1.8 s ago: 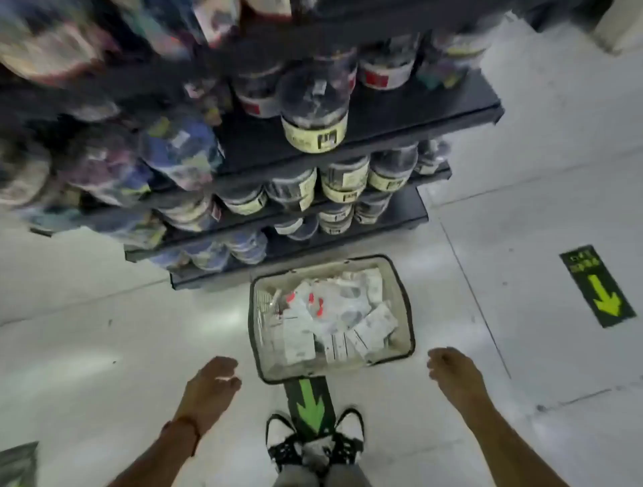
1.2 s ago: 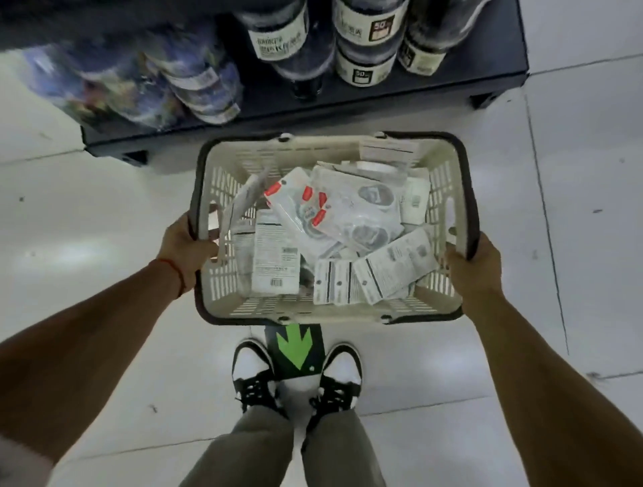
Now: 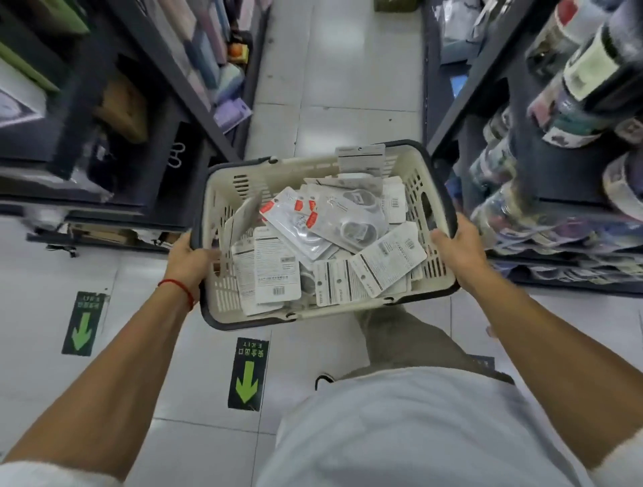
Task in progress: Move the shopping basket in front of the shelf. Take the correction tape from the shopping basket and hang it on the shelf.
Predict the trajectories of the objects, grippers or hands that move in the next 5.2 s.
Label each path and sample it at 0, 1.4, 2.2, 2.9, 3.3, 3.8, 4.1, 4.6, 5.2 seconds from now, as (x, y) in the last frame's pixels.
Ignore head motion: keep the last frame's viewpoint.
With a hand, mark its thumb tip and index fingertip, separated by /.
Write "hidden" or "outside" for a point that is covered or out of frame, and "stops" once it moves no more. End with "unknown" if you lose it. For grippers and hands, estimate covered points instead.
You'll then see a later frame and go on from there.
beige shopping basket: (327, 235) outside outside outside outside outside outside outside outside
left hand: (220, 254)/(218, 232) outside outside outside outside outside outside outside outside
right hand: (435, 231)/(439, 219) outside outside outside outside outside outside outside outside

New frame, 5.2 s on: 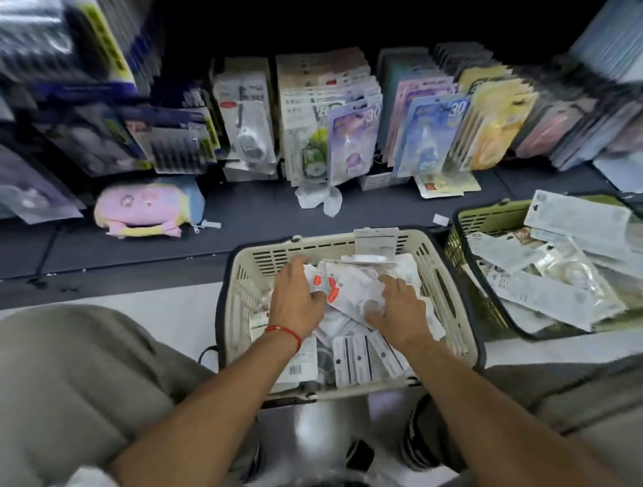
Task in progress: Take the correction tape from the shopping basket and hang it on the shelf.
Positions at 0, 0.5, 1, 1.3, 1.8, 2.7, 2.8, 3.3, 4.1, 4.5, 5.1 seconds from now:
white correction tape pack: (347, 291) (355, 249) (311, 224) (329, 223) (271, 253) (262, 258) (259, 263) (257, 251) (157, 51) (134, 9) (184, 32)
white correction tape pack: hidden hidden (386, 219) (340, 235) (286, 254) (271, 254) (270, 258) (266, 248) (175, 47) (151, 6) (200, 20)
white correction tape pack: hidden hidden (364, 273) (361, 277) (356, 283) (310, 256) (310, 262) (305, 260) (191, 62) (180, 28) (244, 32)
white correction tape pack: hidden hidden hidden hidden hidden (348, 296) (351, 293) (370, 251) outside outside outside
left hand: (318, 294)/(309, 263) (359, 265)/(350, 252) (319, 237)/(312, 218) (346, 237)/(339, 223) (300, 260)/(284, 247) (301, 268)/(286, 253) (298, 271)/(284, 257) (289, 262)/(273, 244) (208, 77)/(178, 36) (199, 41)/outside (211, 15)/outside
right hand: (368, 309)/(379, 278) (365, 257)/(372, 250) (397, 215)/(403, 213) (354, 217)/(345, 227) (370, 273)/(372, 261) (346, 259)/(336, 251) (354, 277)/(364, 266) (369, 257)/(373, 253) (278, 13)/(294, 1) outside (251, 53)/(266, 35)

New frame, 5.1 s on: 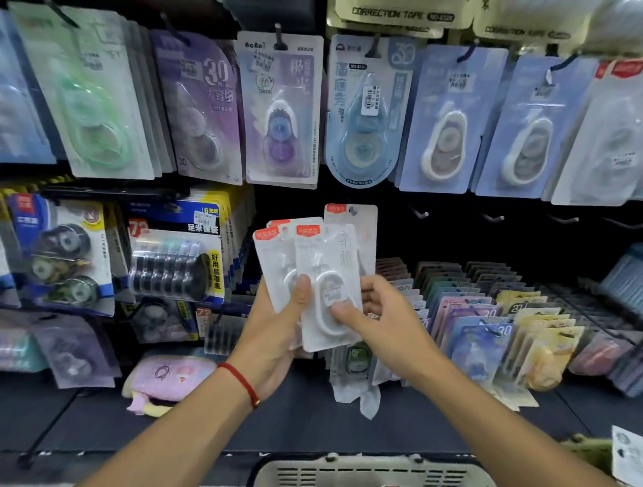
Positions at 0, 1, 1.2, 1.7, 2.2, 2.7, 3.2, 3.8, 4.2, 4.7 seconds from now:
white correction tape pack: (281, 283) (300, 275) (317, 280) (301, 272) (312, 268) (362, 265) (346, 247) (342, 239) (350, 269) (350, 269)
white correction tape pack: (296, 275) (298, 275) (315, 279) (362, 259) (357, 250) hidden hidden hidden hidden hidden
white correction tape pack: (329, 286) (355, 238) (355, 238) hidden hidden hidden hidden hidden hidden hidden
left hand: (308, 279)/(305, 256) (312, 271)/(294, 262) (321, 276)/(314, 267) (293, 276)/(294, 261) (310, 292)/(302, 266) (331, 310)/(327, 263) (242, 306)/(243, 261) (238, 323)/(244, 273) (316, 406)/(326, 366) outside
right hand: (333, 303)/(344, 286) (354, 282)/(361, 265) (329, 300)/(336, 286) (367, 273)/(376, 264) (355, 283)/(368, 263) (362, 266)/(358, 262) (332, 297)/(331, 256) (348, 284)/(339, 249) (376, 338)/(370, 327) outside

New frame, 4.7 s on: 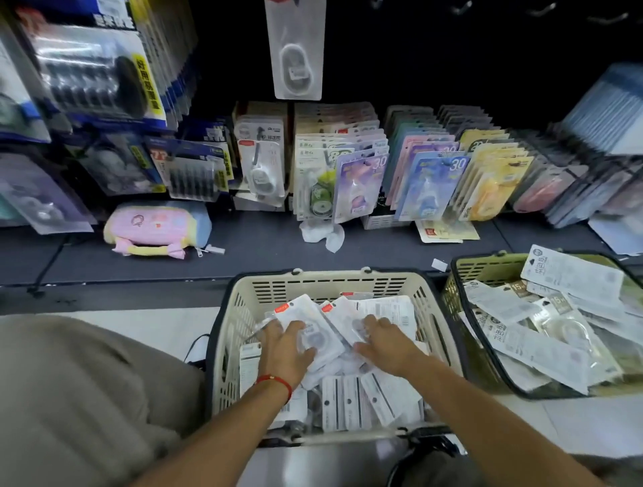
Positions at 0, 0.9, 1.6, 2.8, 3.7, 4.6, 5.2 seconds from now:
white correction tape pack: (309, 329) (288, 309) (312, 316) (273, 271) (190, 109) (174, 94) (215, 86)
white correction tape pack: (348, 321) (294, 308) (317, 317) (290, 264) (217, 89) (197, 65) (222, 101)
white correction tape pack: hidden hidden (356, 297) (324, 279) (248, 123) (241, 103) (307, 66)
white correction tape pack: hidden hidden hidden (339, 277) (308, 77) (298, 44) hidden
left hand: (314, 347)/(305, 325) (303, 312)/(292, 298) (328, 312)/(313, 298) (310, 283)/(301, 262) (251, 132)/(223, 91) (251, 115)/(218, 75) (233, 96)/(219, 74)
right hand: (353, 350)/(364, 327) (318, 324)/(319, 310) (360, 310)/(373, 303) (347, 270)/(342, 264) (312, 76)/(321, 64) (300, 70)/(318, 68) (309, 71)/(321, 60)

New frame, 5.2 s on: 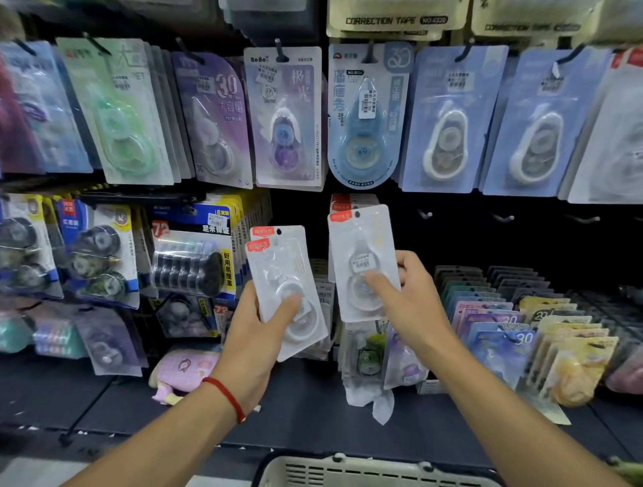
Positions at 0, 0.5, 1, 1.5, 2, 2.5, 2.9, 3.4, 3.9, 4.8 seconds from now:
white correction tape pack: (283, 281) (283, 283) (291, 282) (287, 278) (331, 280) (359, 266) (350, 269) (338, 249) (333, 222) (352, 281)
white correction tape pack: (287, 295) (297, 292) (359, 263) (364, 263) (365, 240) hidden hidden hidden hidden hidden
white correction tape pack: (364, 263) (355, 247) hidden hidden hidden hidden hidden hidden hidden hidden
left hand: (297, 292)/(288, 270) (309, 297)/(287, 272) (295, 299)/(293, 273) (292, 296)/(282, 272) (327, 308)/(314, 270) (337, 322)/(329, 276) (342, 323)/(331, 276) (245, 308)/(249, 268) (240, 328)/(249, 281) outside
right hand: (366, 269)/(376, 260) (354, 279)/(363, 266) (357, 275)/(369, 268) (364, 267)/(374, 259) (337, 294)/(339, 278) (367, 264)/(360, 265) (365, 261)/(361, 261) (344, 296)/(339, 258) (345, 269)/(336, 237) outside

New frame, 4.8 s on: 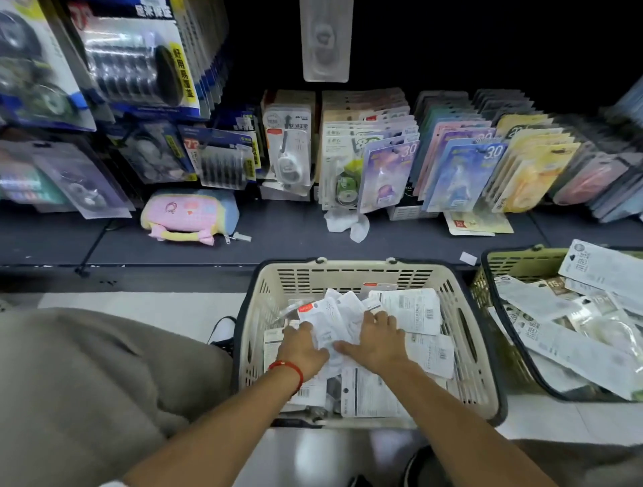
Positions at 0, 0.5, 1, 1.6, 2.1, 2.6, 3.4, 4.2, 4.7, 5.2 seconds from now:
white correction tape pack: (323, 326) (320, 340) (322, 350) (299, 314) (311, 316) (280, 310) (289, 301) (283, 287) (264, 151) (206, 64)
white correction tape pack: (352, 316) (369, 299) (352, 342) (318, 307) (333, 314) (293, 308) (301, 297) (298, 285) (280, 149) (230, 64)
white correction tape pack: hidden hidden hidden hidden (365, 286) (311, 305) (317, 295) (316, 287) (301, 150) (264, 78)
white correction tape pack: hidden hidden hidden hidden hidden (370, 306) (331, 296) (327, 290) (310, 152) (274, 82)
white correction tape pack: hidden hidden hidden hidden hidden hidden hidden (360, 274) (345, 152) (337, 45)
left hand: (328, 350)/(313, 324) (326, 352)/(296, 328) (323, 363)/(309, 333) (318, 321)/(298, 290) (340, 323)/(321, 296) (319, 318)/(295, 290) (330, 300)/(304, 282) (338, 301)/(300, 270) (328, 169)/(286, 135) (287, 104)/(232, 48)
right hand: (331, 345)/(368, 316) (366, 304)/(375, 291) (350, 344)/(354, 330) (381, 381)/(377, 359) (371, 298)/(377, 293) (362, 305)/(362, 297) (342, 298)/(339, 276) (368, 294)/(362, 270) (343, 157)/(356, 150) (338, 49)/(344, 32)

